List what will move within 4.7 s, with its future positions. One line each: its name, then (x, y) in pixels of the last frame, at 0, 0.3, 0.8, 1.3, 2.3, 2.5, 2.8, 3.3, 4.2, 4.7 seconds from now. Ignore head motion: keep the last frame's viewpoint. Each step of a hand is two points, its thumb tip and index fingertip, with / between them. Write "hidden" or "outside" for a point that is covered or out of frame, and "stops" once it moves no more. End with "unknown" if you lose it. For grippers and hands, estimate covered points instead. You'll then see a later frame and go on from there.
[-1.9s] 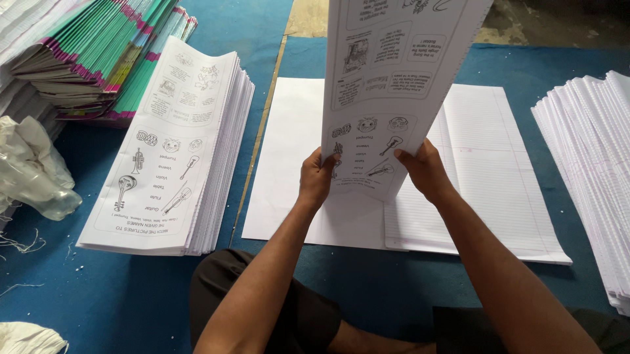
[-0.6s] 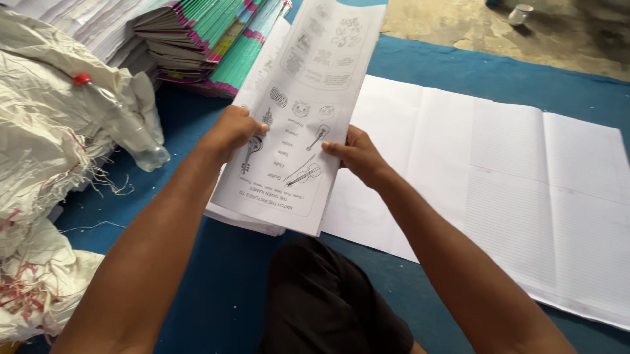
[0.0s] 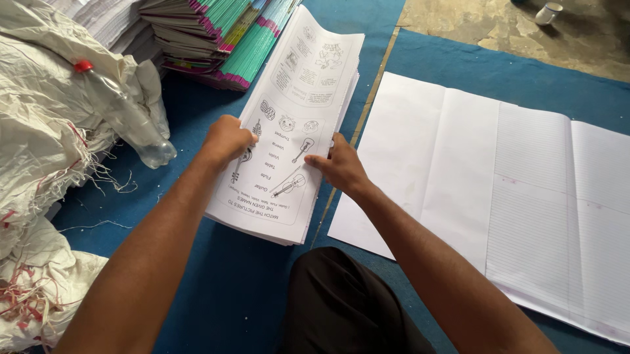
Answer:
left hand: (256, 140)/(248, 137) (251, 132)/(237, 121) (250, 112)/(247, 122) (255, 120)/(250, 127) (259, 122)/(238, 119) (266, 120)/(243, 89) (354, 129)/(346, 98) (454, 221)/(447, 212) (471, 264)/(469, 246) (468, 265)/(470, 251)
right hand: (306, 157)/(325, 143) (307, 158)/(328, 149) (299, 150)/(338, 141) (297, 152)/(339, 139) (305, 154)/(338, 142) (331, 150)/(346, 151) (387, 159)/(395, 161) (499, 228)/(503, 234) (481, 281)/(499, 274) (491, 280)/(503, 275)

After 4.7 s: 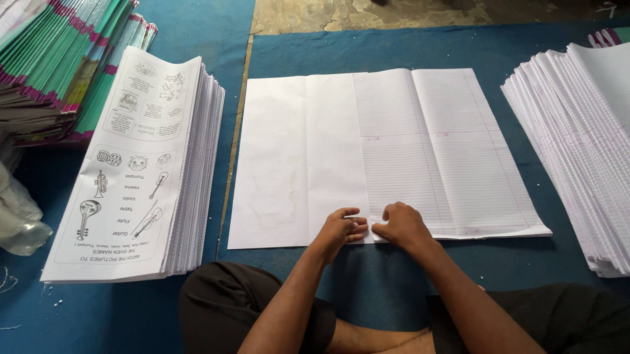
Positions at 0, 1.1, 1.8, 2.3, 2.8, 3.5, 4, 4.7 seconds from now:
left hand: (353, 224)/(357, 211) (352, 226)/(355, 213) (350, 218)/(351, 212) (355, 217)/(354, 212) (379, 190)/(377, 207) (375, 206)/(371, 211) stops
right hand: (377, 228)/(387, 220) (372, 226)/(385, 229) (380, 223)/(387, 227) (385, 215)/(400, 219) (386, 203)/(395, 215) (421, 237)/(441, 231) (440, 214)/(453, 212) (600, 146)/outside

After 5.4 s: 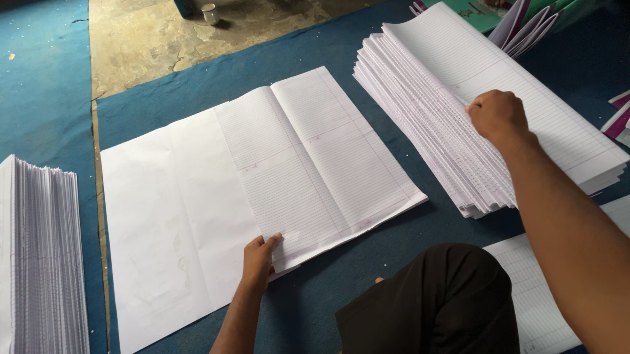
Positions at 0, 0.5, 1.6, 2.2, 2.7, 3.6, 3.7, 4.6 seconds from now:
folded bunch of ruled sheets: (497, 88) (487, 100) (384, 114) (308, 122) (330, 127) (338, 131) stops
right hand: (468, 109)/(475, 123) (437, 139)/(468, 120) (411, 124)/(416, 97) (366, 120)/(369, 97) (371, 134)/(374, 119) (380, 146)/(381, 134) stops

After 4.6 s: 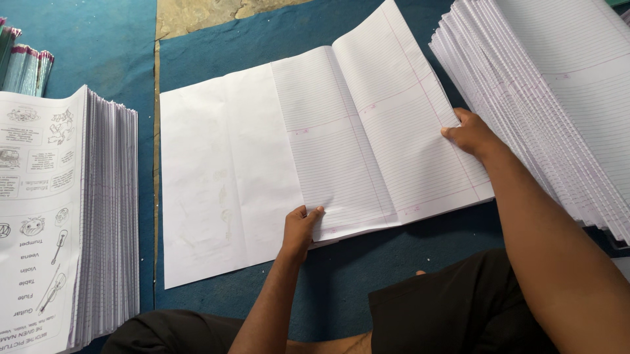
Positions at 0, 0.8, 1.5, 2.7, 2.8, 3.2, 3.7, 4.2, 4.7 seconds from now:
folded bunch of ruled sheets: (406, 110) (402, 118) (373, 123) (408, 119) (407, 119) (404, 117) (392, 121) stops
left hand: (320, 208)/(321, 212) (317, 209)/(320, 213) (379, 171)/(381, 169) (400, 200)/(396, 202) (403, 197)/(398, 203) (407, 197)/(405, 199) (386, 199)/(384, 196) (392, 208)/(387, 200) (391, 208)/(386, 203)
right hand: (442, 131)/(445, 118) (444, 139)/(456, 123) (360, 153)/(382, 153) (458, 157)/(466, 148) (457, 157)/(465, 149) (453, 156)/(463, 150) (437, 182)/(454, 169) (430, 182)/(446, 173) (425, 169)/(439, 170)

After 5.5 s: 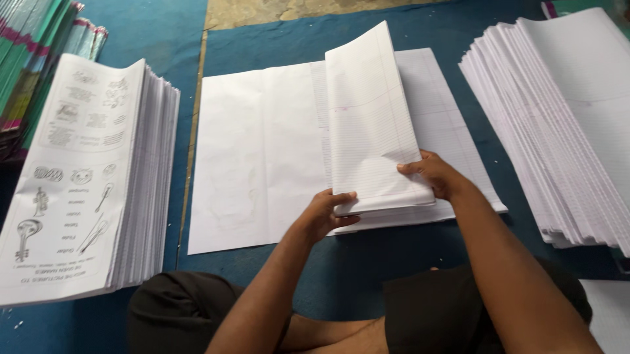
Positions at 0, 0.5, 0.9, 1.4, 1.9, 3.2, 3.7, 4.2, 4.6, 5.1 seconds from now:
folded bunch of ruled sheets: (372, 123) (317, 134) (311, 139) stops
left hand: (355, 193)/(350, 192) (232, 197)/(232, 198) (199, 214)/(193, 217) (202, 213)/(195, 215) (204, 213)/(198, 215) (203, 212)/(191, 204) (214, 209)/(201, 205) (219, 208)/(204, 210) (216, 209)/(199, 190) (211, 200)/(204, 208)
right hand: (398, 166)/(400, 158) (343, 182)/(344, 174) (340, 191)/(341, 184) stops

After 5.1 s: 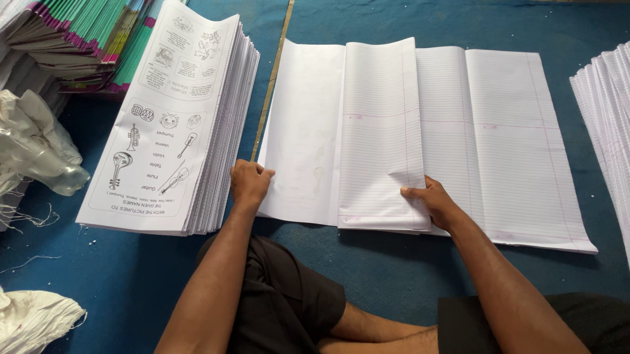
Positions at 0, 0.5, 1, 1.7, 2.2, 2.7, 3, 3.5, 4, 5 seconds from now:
folded bunch of ruled sheets: (381, 131) (380, 126) (380, 125) (391, 127) (401, 126) (384, 125) (383, 127) (383, 126) (380, 122) (358, 123)
white cover sheet printed with instruments: (337, 129) (333, 125) (332, 123) (352, 121) (364, 124) (373, 123) (373, 125) (374, 125) (373, 121) (352, 121)
left hand: (274, 171)/(265, 177) (287, 151)/(285, 165) (302, 143)/(310, 151) (363, 159)/(368, 164) (375, 173)/(378, 179) (372, 176)/(376, 177) (327, 170)/(326, 173) (345, 174)/(350, 181) (343, 172)/(345, 174) (325, 176)/(325, 177)
right hand: (401, 190)/(403, 183) (398, 187)/(399, 179) (397, 185)/(398, 178) (396, 184)/(397, 176) (396, 184)/(396, 176) (396, 178)/(397, 178) (395, 182)/(396, 179) (396, 183)/(398, 179) (403, 169)/(397, 177) (397, 170)/(392, 181)

